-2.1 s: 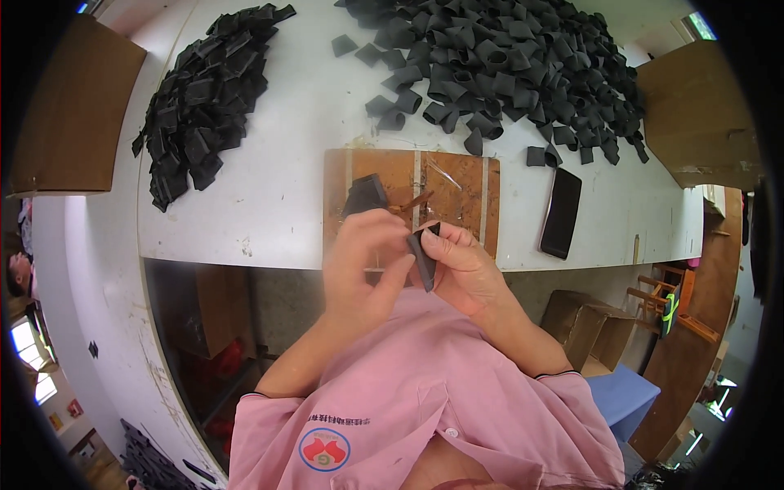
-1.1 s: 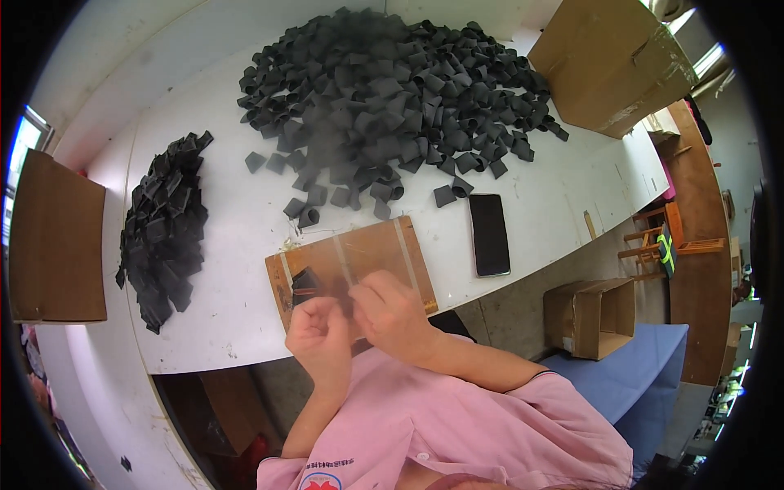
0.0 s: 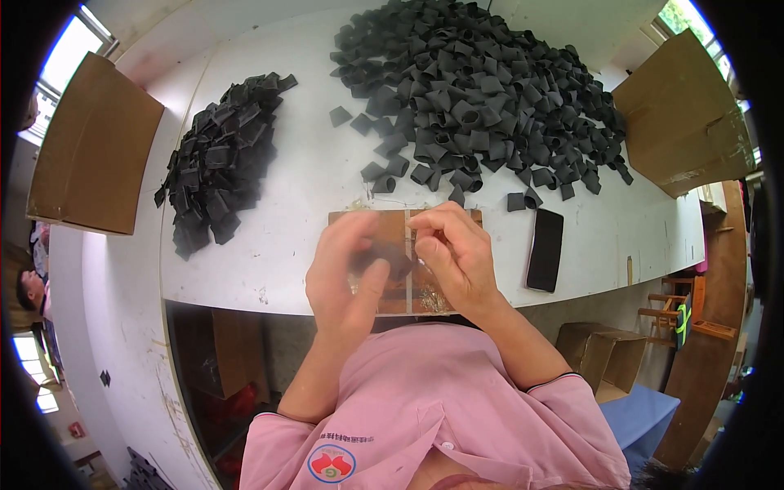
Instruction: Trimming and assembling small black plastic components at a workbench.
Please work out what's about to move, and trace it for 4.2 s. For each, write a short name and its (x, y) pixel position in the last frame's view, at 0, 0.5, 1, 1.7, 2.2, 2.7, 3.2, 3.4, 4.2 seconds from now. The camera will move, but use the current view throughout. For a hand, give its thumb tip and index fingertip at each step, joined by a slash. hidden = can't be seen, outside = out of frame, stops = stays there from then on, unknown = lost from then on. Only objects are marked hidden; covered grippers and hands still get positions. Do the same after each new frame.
black fabric sleeve: (390, 258) (365, 254) (370, 261) hidden hidden hidden hidden hidden hidden
black fabric sleeve: (366, 252) (366, 252) (366, 252) (366, 252) (367, 261) (366, 257) (391, 282) (397, 273) (390, 262)
left hand: (375, 250)/(363, 219) (330, 251)/(340, 249) (343, 265)/(349, 268) (354, 264)/(348, 255) (353, 283)/(357, 259) (360, 288)/(366, 272) (392, 293)/(390, 291) (394, 282)/(389, 275) (362, 257)/(372, 238)
right hand: (402, 255)/(414, 234) (389, 268)/(400, 241) (394, 266)/(401, 254) (417, 269)/(414, 277) (413, 298)/(414, 294) (416, 298)/(418, 296) (401, 297)/(404, 284) (415, 278)/(415, 271) (398, 230)/(401, 255)

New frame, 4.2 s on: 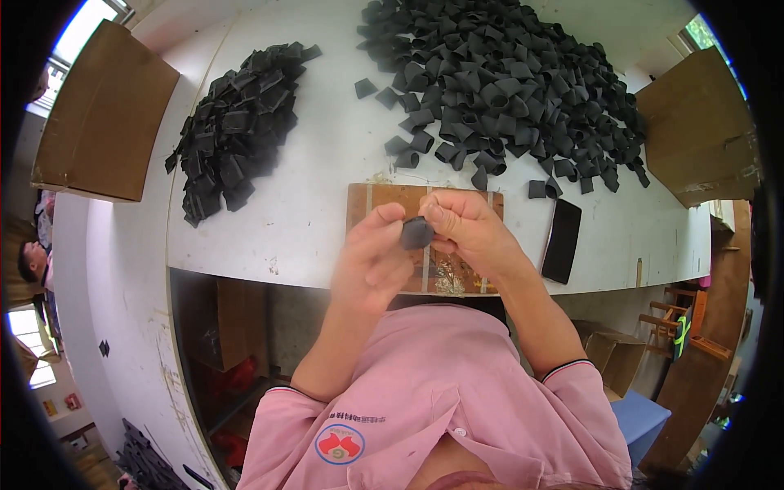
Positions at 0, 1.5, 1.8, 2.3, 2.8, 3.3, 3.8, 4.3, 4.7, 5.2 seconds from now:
black fabric sleeve: (416, 233) (441, 216) (430, 221) (485, 85) hidden hidden hidden hidden hidden hidden
black fabric sleeve: hidden hidden hidden (381, 225) (421, 268) (428, 261) (462, 253) (453, 264) (428, 237) (425, 256)
left hand: (386, 227)/(397, 208) (404, 230)/(402, 220) (407, 229)/(403, 226) (384, 227)/(378, 204) (410, 263)/(410, 259) (420, 256)/(422, 250) (426, 257)/(433, 247) (428, 257)/(431, 253) (419, 255)/(416, 248) (406, 252)/(407, 240)
right hand: (427, 201)/(426, 227) (422, 234)/(430, 222) (417, 238)/(434, 233) (466, 150)/(463, 157) (431, 255)/(427, 255) (424, 283)/(444, 243) (463, 239)/(459, 225) (448, 252)/(443, 222) (432, 253)/(435, 244) (441, 246)/(432, 254)

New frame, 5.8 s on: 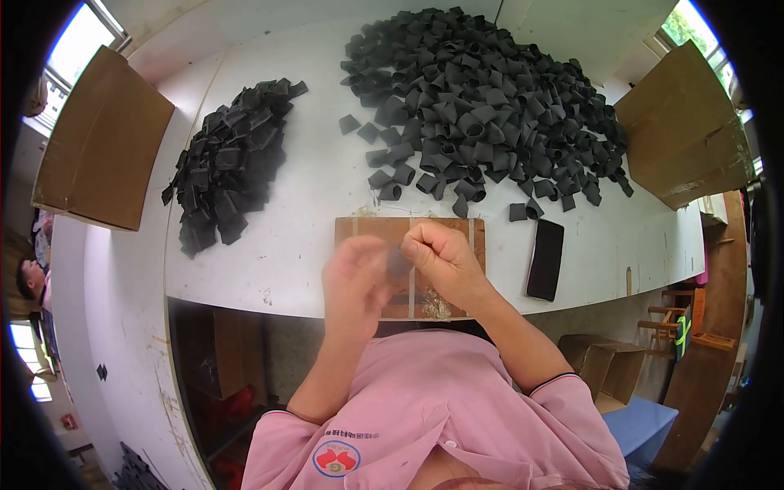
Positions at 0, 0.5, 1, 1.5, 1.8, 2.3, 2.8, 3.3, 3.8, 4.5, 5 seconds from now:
bunch of flat black fabric pieces: hidden hidden hidden hidden hidden hidden hidden hidden (233, 184) (238, 170) (268, 203)
left hand: (377, 260)/(377, 234) (362, 246)/(370, 249) (365, 257)/(366, 250) (381, 266)/(381, 257) (403, 261)/(400, 246) (310, 229)/(303, 222) (315, 210)/(319, 203) (396, 245)/(421, 164) (275, 201)/(246, 178) (242, 187)/(240, 169) (273, 229)/(274, 205)
right hand: (403, 248)/(408, 257) (385, 279)/(405, 245) (400, 262)/(408, 252) (398, 261)/(406, 251) (410, 261)/(416, 252) (460, 181)/(452, 179) (431, 248)/(433, 242) stops

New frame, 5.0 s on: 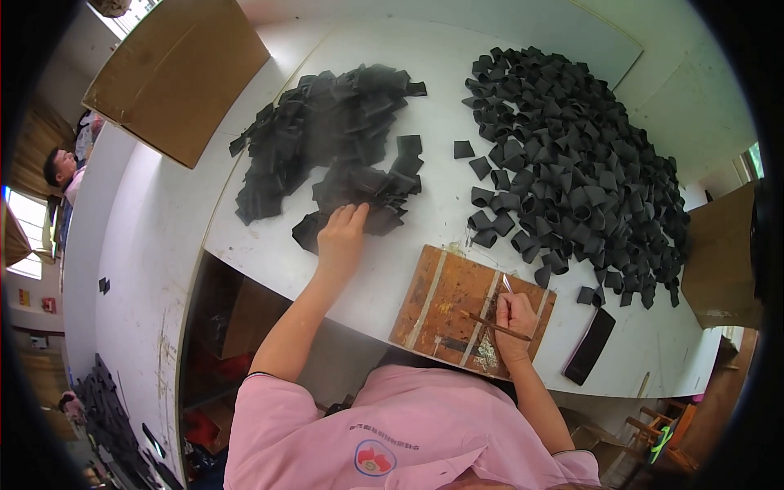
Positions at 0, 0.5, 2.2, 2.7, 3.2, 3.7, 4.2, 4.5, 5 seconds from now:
bunch of flat black fabric pieces: (359, 202) (418, 265) (409, 263) stops
black fabric sleeve: hidden hidden hidden (388, 251) (477, 344) (464, 345) (461, 355) hidden hidden
large pile of open black sleeves: (571, 171) (571, 171) (571, 171) (571, 171) (571, 171) (571, 171) (583, 160) stops
left hand: (351, 228)/(362, 205) (391, 295)/(414, 282) (406, 165)/(408, 155) (392, 257)/(389, 237) (465, 338)/(468, 323) (463, 341)/(461, 338) (450, 357)/(456, 349) (454, 360)/(457, 351) (453, 363)/(456, 353)

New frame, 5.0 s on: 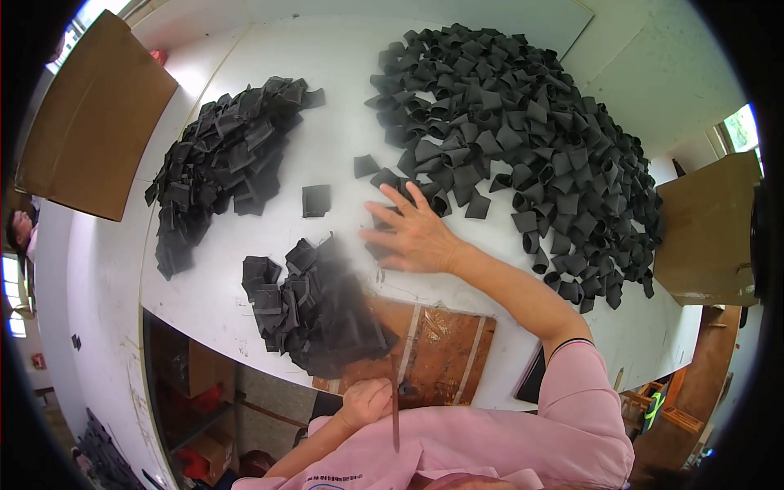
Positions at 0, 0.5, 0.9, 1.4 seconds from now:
large pile of open black sleeves: (521, 147) (534, 133) (548, 137) (574, 186)
right hand: (385, 260)/(369, 232) (521, 60)/(522, 39) (439, 113)/(433, 98) (458, 356)/(453, 348)

